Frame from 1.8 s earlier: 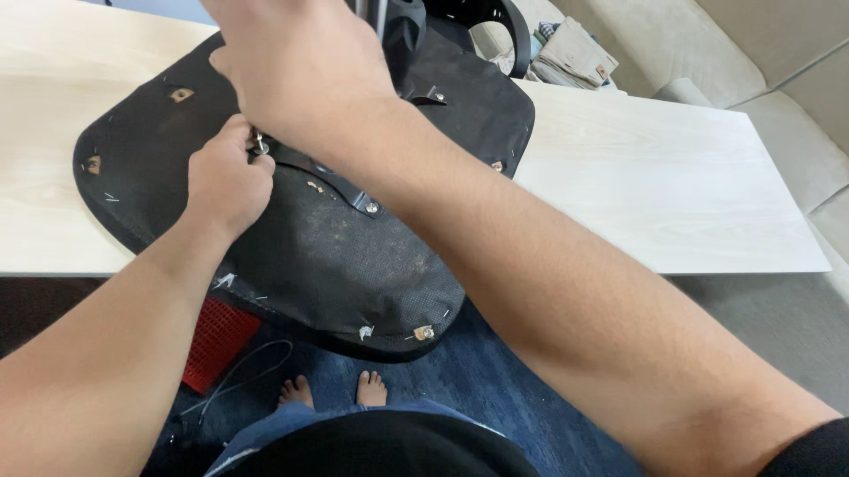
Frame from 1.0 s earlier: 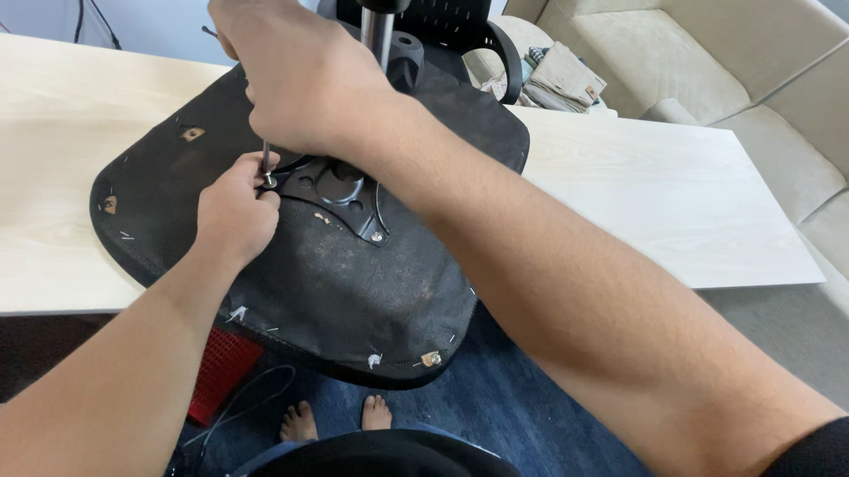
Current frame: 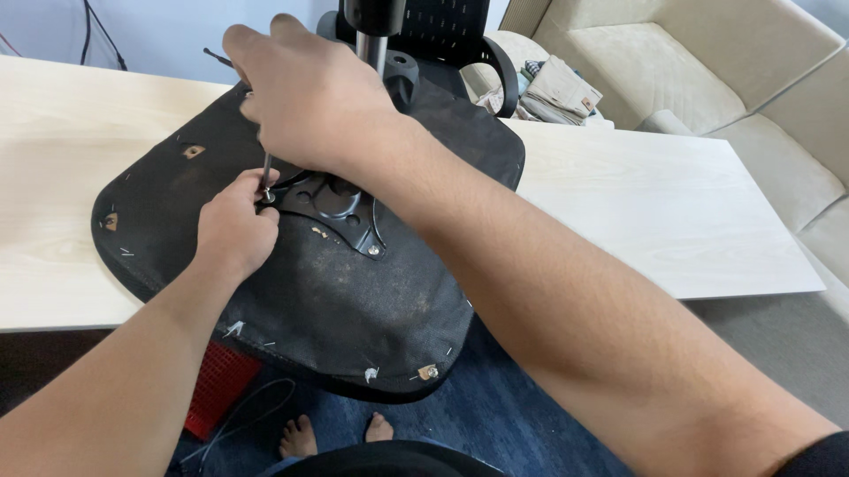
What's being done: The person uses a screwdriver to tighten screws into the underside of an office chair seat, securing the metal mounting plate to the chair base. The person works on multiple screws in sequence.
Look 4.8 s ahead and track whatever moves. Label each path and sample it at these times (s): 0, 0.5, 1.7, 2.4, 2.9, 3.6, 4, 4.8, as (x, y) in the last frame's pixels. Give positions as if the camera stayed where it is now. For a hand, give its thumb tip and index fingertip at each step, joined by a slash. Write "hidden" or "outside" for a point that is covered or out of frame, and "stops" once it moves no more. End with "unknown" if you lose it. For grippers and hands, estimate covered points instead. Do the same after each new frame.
black-handled screwdriver: (269, 151) (267, 151) (260, 125) (257, 138) (253, 141) hidden hidden (251, 142)
left hand: (269, 210)/(272, 176) (281, 196)/(272, 167) (269, 130)/(270, 115) (286, 147)/(277, 123) (281, 136)/(276, 126) (272, 124)/(267, 126) (266, 150)/(270, 130) (279, 135)/(264, 131)
right hand: (255, 105)/(250, 64) (234, 99)/(231, 43) (244, 106)/(257, 61) (241, 90)/(254, 48) (248, 106)/(241, 55) (238, 104)/(219, 52) (261, 130)/(242, 53) (246, 122)/(220, 57)

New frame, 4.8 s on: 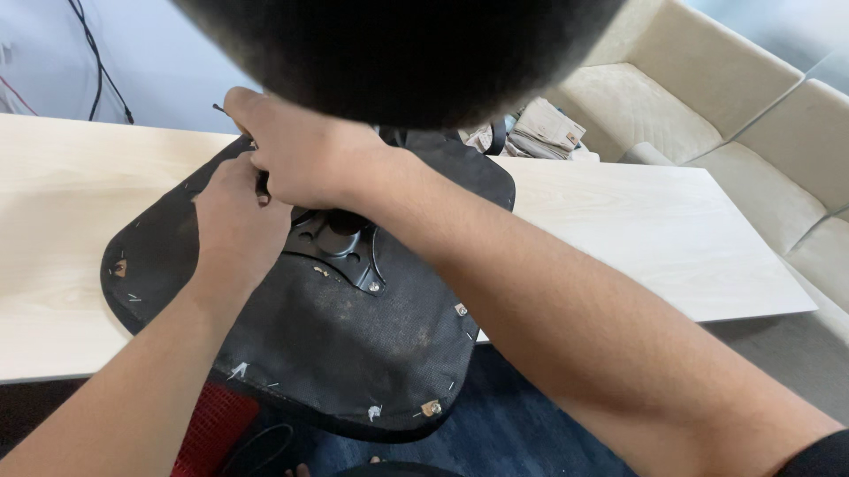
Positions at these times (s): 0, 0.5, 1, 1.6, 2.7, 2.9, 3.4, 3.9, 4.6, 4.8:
left hand: (287, 176)/(273, 173) (271, 174)/(268, 166) (286, 178)/(273, 166) (270, 181)/(267, 176) (278, 175)/(258, 167) (262, 181)/(267, 172) (270, 179)/(264, 180) (300, 191)/(268, 172) (291, 178)/(278, 173) (276, 171)/(273, 181)
right hand: (260, 165)/(239, 110) (264, 152)/(259, 110) (269, 165)/(269, 132) (254, 143)/(256, 125) (229, 158)/(239, 125) (264, 175)/(246, 116) (289, 163)/(272, 137) (310, 170)/(290, 144) stops

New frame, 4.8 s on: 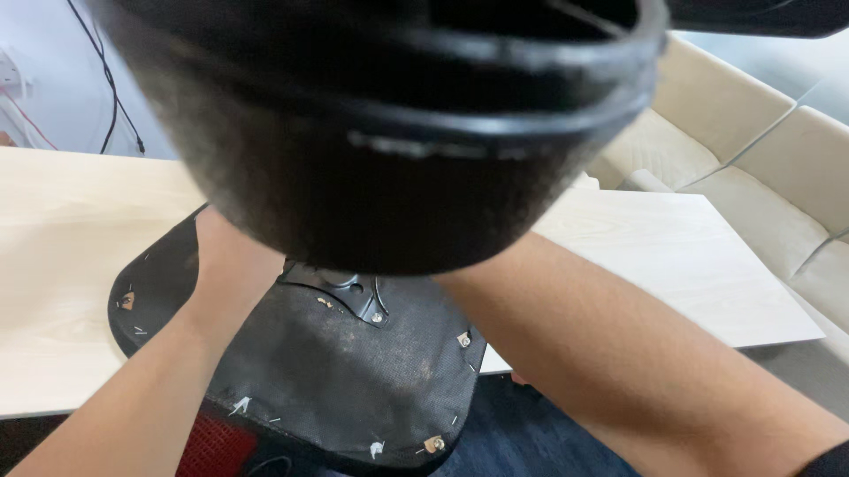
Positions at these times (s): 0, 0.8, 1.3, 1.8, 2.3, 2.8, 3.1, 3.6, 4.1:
left hand: (285, 201)/(281, 211) (295, 211)/(285, 193) (290, 213)/(283, 192) (288, 217)/(286, 211) (295, 210)/(291, 205) (301, 220)/(278, 205) (285, 210)/(273, 199) (286, 207)/(277, 205) (293, 213)/(281, 205)
right hand: (314, 198)/(298, 175) (281, 198)/(279, 183) (278, 208)/(272, 162) (273, 220)/(276, 171) (272, 182)/(286, 158) (244, 167)/(269, 148) (268, 221)/(248, 175) (277, 203)/(258, 148) (256, 183)/(270, 161)

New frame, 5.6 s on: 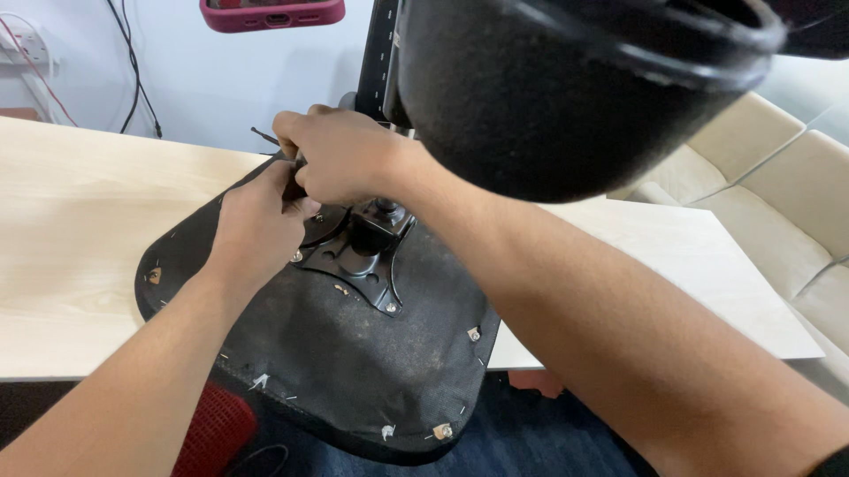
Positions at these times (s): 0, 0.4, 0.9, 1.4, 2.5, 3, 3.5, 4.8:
black-handled screwdriver: (295, 186) (291, 185) (291, 182) (293, 193) (305, 191) (311, 190) (300, 185) (300, 199)
left hand: (314, 197)/(306, 182) (310, 193)/(298, 194) (317, 192)/(300, 186) (314, 196)/(306, 190) (321, 197)/(320, 195) (330, 202)/(320, 197) (322, 196)/(316, 177) (328, 201)/(320, 195)
right hand: (309, 180)/(300, 154) (306, 184)/(291, 157) (308, 191)/(296, 161) (300, 182)/(300, 141) (300, 162)/(322, 153) (304, 146)/(326, 131) (309, 159)/(322, 147) (287, 163)/(310, 146)

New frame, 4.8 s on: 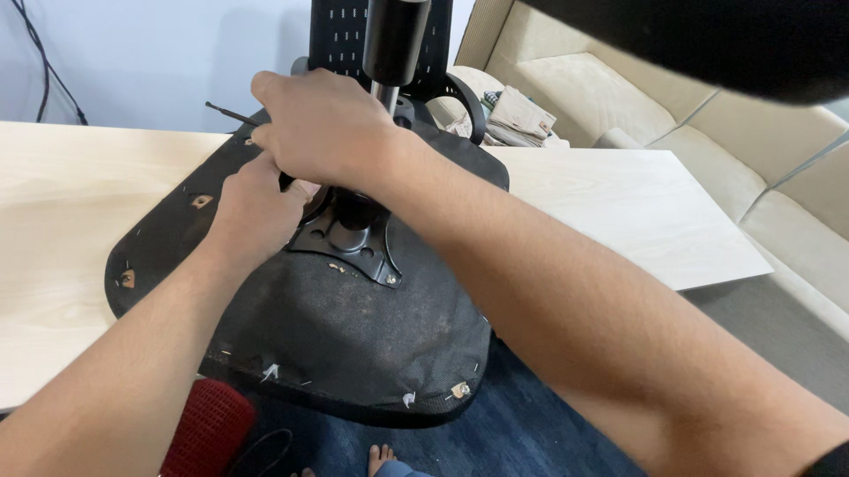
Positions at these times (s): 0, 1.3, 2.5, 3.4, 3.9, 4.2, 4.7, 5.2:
black-handled screwdriver: (287, 176) (297, 179) (275, 181) (284, 167) (316, 151) (317, 168) (316, 163) (306, 156)
left hand: (317, 176)/(305, 169) (309, 185)/(310, 166) (301, 185)/(288, 186) (299, 168)/(293, 151) (323, 174)/(316, 159) (341, 175)/(326, 160) (326, 177)/(318, 173) (318, 173)/(309, 176)
right hand: (268, 137)/(290, 116) (297, 143)/(315, 127) (267, 141)/(278, 129) (269, 126)/(286, 115) (319, 149)/(312, 123) (314, 144)/(336, 136) (315, 145)/(331, 128) (323, 160)/(301, 122)

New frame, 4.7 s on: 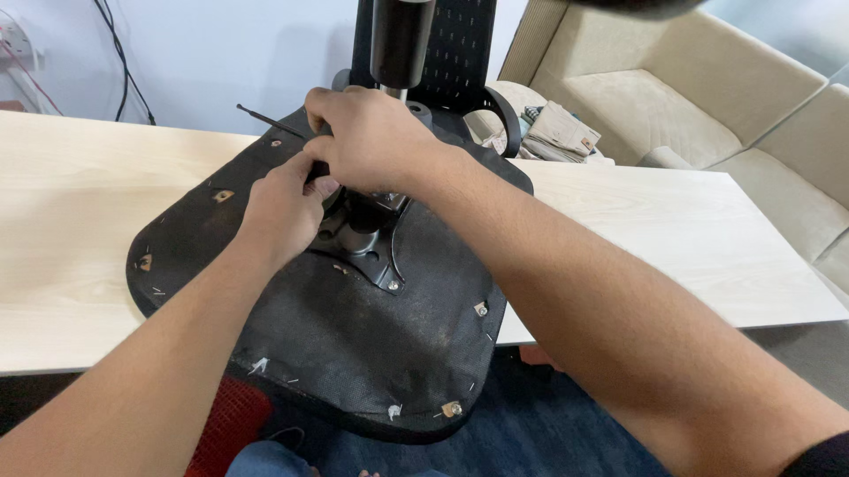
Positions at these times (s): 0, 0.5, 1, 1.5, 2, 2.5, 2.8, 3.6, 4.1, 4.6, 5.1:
black-handled screwdriver: (320, 167) (308, 160) (303, 157) (287, 173) (288, 181) (295, 177) (290, 161) (290, 174) (294, 167) (291, 174) (277, 178)
left hand: (329, 182)/(326, 177) (320, 177)/(315, 180) (317, 180)/(311, 180) (316, 184)/(311, 173) (297, 185)/(293, 189) (327, 187)/(307, 164) (293, 176)/(295, 158) (324, 183)/(305, 172) (315, 176)/(312, 161) (314, 181)/(304, 160) (285, 176)/(281, 149)
right hand: (316, 149)/(333, 133) (321, 164)/(302, 127) (313, 191)/(296, 137) (308, 164)/(293, 131) (292, 152)/(298, 118) (287, 152)/(312, 125) (291, 170)/(289, 129) (285, 137)/(310, 122) (291, 137)/(316, 119) (273, 150)/(305, 131) (281, 156)/(271, 113)

